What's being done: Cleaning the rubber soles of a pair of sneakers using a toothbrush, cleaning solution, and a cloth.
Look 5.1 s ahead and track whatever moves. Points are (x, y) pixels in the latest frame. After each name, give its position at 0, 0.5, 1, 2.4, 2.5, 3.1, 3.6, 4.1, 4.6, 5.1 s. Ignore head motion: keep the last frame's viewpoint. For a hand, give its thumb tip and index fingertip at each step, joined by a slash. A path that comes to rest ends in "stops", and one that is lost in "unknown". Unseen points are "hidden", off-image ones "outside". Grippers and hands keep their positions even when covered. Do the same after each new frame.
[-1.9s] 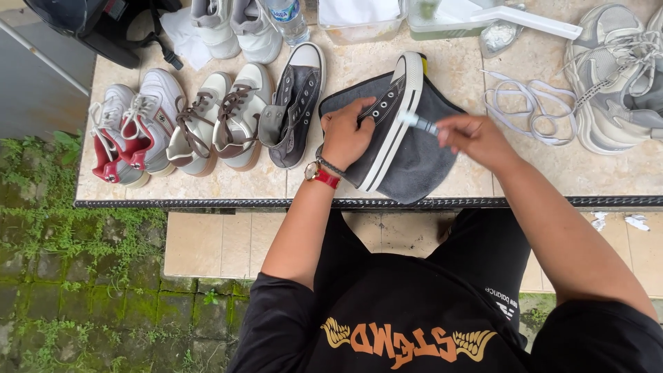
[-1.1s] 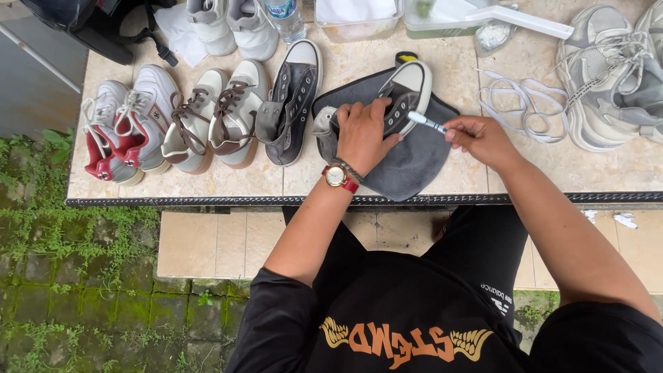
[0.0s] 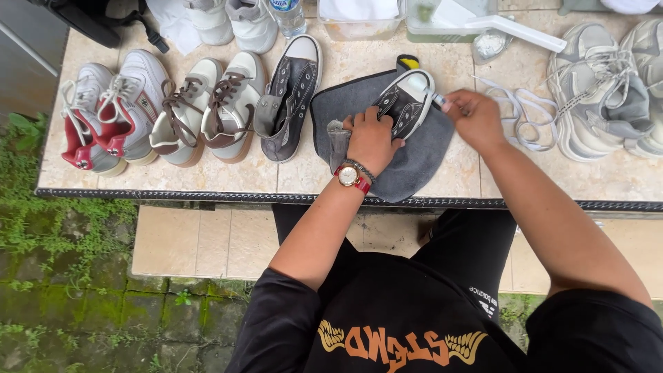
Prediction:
toothbrush: (445, 104) (440, 104) (441, 104) (444, 72) (452, 67) (446, 71) (429, 75) (440, 61) (447, 62) (441, 71)
left hand: (398, 141)/(386, 124) (402, 139)/(395, 119) (404, 141)/(395, 118) (402, 141)/(390, 98) (400, 140)/(388, 97) stops
right hand: (445, 106)/(444, 99) (439, 106)/(437, 99) (438, 108)/(433, 102) (426, 84)/(425, 83) (440, 78)/(437, 76) (430, 77)/(426, 78) (416, 79)/(411, 81) (428, 68)/(419, 70) (434, 70)/(424, 72) (427, 74)/(420, 78)

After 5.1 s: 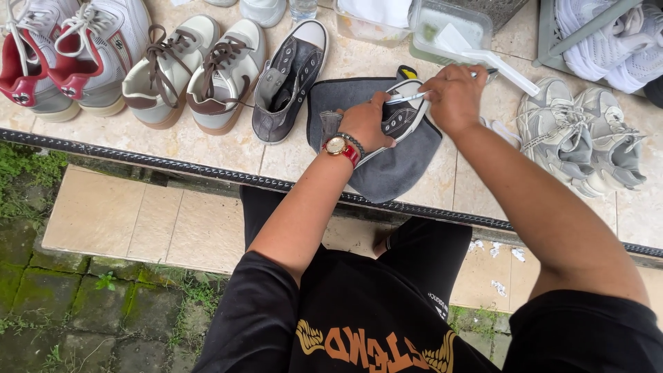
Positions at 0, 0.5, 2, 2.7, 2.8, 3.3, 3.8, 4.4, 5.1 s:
toothbrush: (439, 89) (470, 84) (462, 107) (457, 113) (474, 101) (496, 74) (452, 57) (451, 63) (469, 109)
left hand: (394, 146)/(387, 99) (394, 146)/(388, 100) (406, 151)/(410, 153) (401, 156)/(406, 149) (400, 155)/(405, 148) (397, 152)/(403, 147) (389, 143)/(404, 150) (392, 145)/(404, 155) (388, 150)/(403, 158)
right hand: (425, 89)/(419, 91) (452, 85)/(450, 82) (453, 112)/(449, 114) (455, 122)/(438, 118) (464, 106)/(455, 109) (497, 76)/(496, 76) (448, 62)/(450, 54) (451, 72)/(450, 61) (468, 102)/(467, 105)

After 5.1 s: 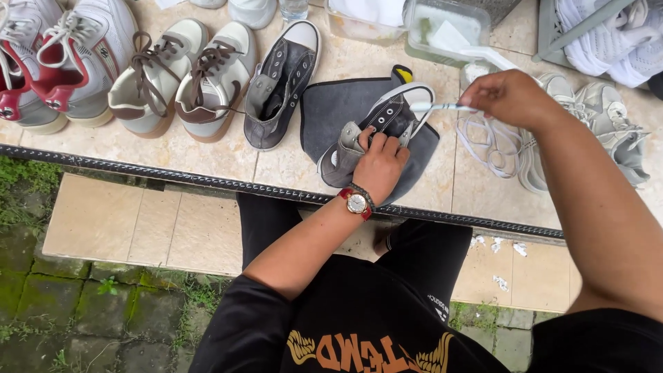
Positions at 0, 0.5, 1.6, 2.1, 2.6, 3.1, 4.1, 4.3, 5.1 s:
dark gray canvas sneaker with white toe cap: (376, 133) (377, 134) (378, 137) (380, 136) (380, 135) (379, 135) (378, 135) (377, 135) (356, 137)
toothbrush: (464, 108) (454, 109) (450, 135) (469, 137) (475, 126) (461, 138) (472, 81) (461, 79) (396, 52)
left hand: (382, 151)/(398, 160) (384, 151)/(399, 159) (391, 155)/(400, 165) (401, 152)/(400, 162) (400, 153)/(400, 161) (400, 153)/(400, 161) (397, 153)/(398, 158) (397, 153)/(397, 157) (376, 149)/(392, 147)
right hand: (463, 101)/(462, 104) (436, 107)/(433, 114) (429, 122)/(432, 125) (462, 121)/(462, 121) (460, 112)/(458, 113) (444, 125)/(443, 126) (454, 81)/(458, 78) (446, 82)/(450, 79) (336, 14)/outside

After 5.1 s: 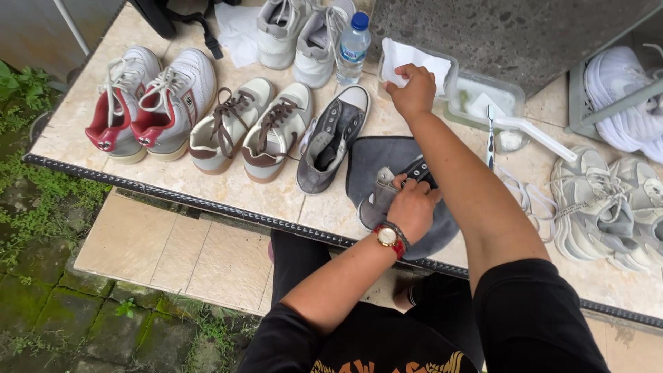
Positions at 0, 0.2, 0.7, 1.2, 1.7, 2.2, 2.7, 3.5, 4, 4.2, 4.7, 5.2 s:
dark gray canvas sneaker with white toe cap: (397, 191) (397, 190) (403, 187) (410, 185) (409, 184) (410, 186) (411, 186) (407, 185) (418, 188) (408, 186) (409, 196) (409, 203)
white wet wipe: (423, 65) (416, 63) (403, 61) (420, 57) (416, 69) (422, 57) (431, 48) (451, 155) (489, 149) (451, 161) (451, 178) (442, 177)
left hand: (416, 203)/(431, 203) (434, 200)/(435, 201) (432, 200)/(435, 199) (419, 203)/(435, 201) (432, 199)/(434, 197) (415, 205)/(434, 201) (416, 203)/(432, 201) (437, 166)/(410, 140) (432, 158)/(429, 145) (415, 168)/(409, 164) (421, 172)/(415, 170) (410, 182)/(406, 170)
right hand: (386, 83)/(396, 73) (389, 78)/(388, 73) (408, 87)/(406, 81) (449, 42)/(454, 41) (433, 96)/(436, 87) (440, 28)/(436, 24) (450, 17)/(453, 14) (464, 154)/(464, 148) (482, 149)/(489, 135) (446, 157)/(446, 146) (438, 180)/(448, 169) (431, 180)/(447, 171)

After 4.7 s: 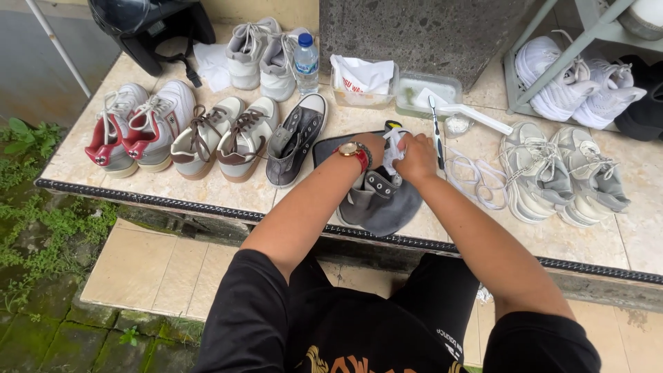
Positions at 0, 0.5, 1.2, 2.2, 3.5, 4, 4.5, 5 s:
white wet wipe: (393, 150) (384, 149) (389, 164) (389, 165) (393, 169) (391, 167) stops
left hand: (379, 157)/(375, 158) (369, 167)/(367, 157) (385, 164)/(384, 156) (381, 161)/(382, 156) (391, 155)/(386, 156) (384, 152)/(383, 155) (385, 153)/(384, 156) (377, 153)/(375, 151)
right hand: (395, 163)/(402, 151) (387, 162)/(399, 152) (393, 174)/(399, 156) (388, 172)/(396, 167) stops

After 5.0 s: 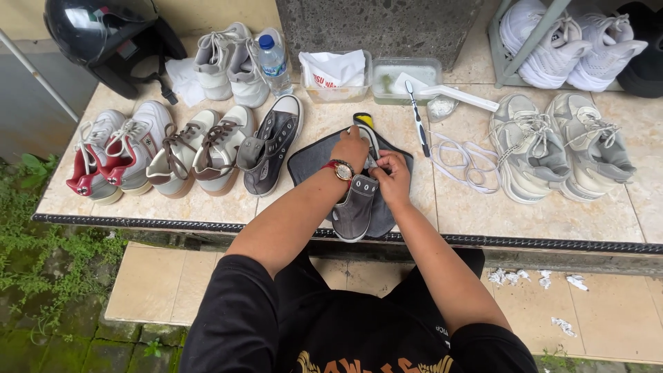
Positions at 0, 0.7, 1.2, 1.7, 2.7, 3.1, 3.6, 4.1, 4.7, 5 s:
white wet wipe: (371, 162) (358, 153) (350, 152) (359, 150) (351, 151) (355, 152) (362, 153) (357, 166) (373, 173) (377, 181)
left hand: (359, 151)/(357, 149) (352, 167)/(341, 148) (338, 161)/(334, 148) (336, 160)/(336, 151) (343, 159)/(342, 153) (341, 160)/(340, 154) (340, 159)/(340, 153) (339, 159)/(339, 153) (342, 159)/(344, 150) (352, 160)/(355, 150)
right hand: (370, 169)/(377, 165) (370, 171)/(377, 153) (356, 152)/(350, 144) (365, 150)/(367, 135) (358, 153)/(355, 144) (360, 155)/(357, 148) (364, 156)/(365, 149) (361, 171)/(362, 164) (370, 184)/(364, 170) (386, 192)/(377, 180)

